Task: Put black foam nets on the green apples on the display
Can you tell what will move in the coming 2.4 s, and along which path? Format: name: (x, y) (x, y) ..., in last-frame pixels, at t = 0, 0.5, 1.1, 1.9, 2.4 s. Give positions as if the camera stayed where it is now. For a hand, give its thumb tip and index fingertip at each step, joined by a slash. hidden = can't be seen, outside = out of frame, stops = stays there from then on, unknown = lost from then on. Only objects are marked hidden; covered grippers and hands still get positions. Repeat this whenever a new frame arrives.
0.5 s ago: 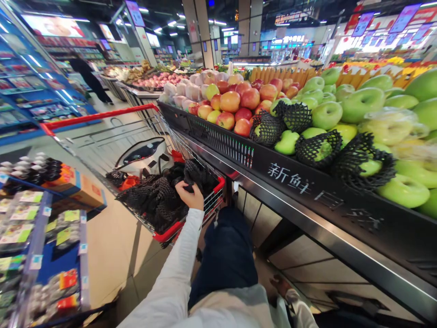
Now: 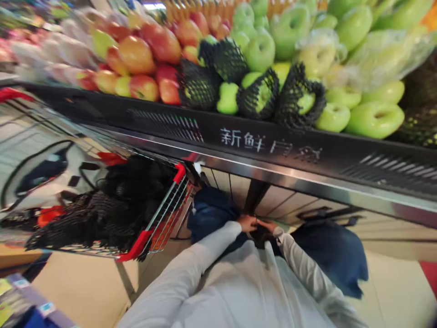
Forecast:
black foam net: (260, 233) (258, 224) (262, 223) (262, 219) (259, 219)
left hand: (260, 229)/(255, 228) (252, 216)/(252, 217) (255, 225)/(254, 224) (254, 219)/(252, 221) (251, 213)/(253, 217)

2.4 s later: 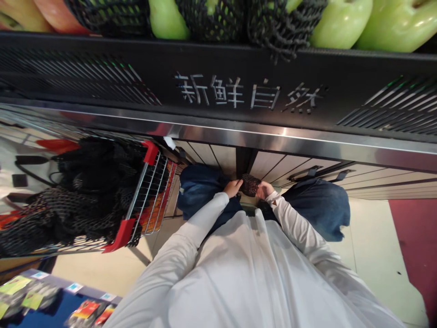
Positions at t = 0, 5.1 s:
green apple: (399, 24) (251, 194)
left hand: (242, 181)/(244, 185) (253, 182)/(254, 185)

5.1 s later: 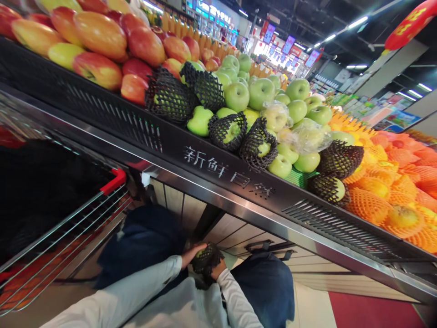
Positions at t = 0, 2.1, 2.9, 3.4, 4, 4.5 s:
black foam net: (206, 260) (208, 248) (210, 245) (213, 245) (209, 252) hidden
green apple: (205, 260) (208, 250) (210, 246) (213, 246) (209, 253) hidden

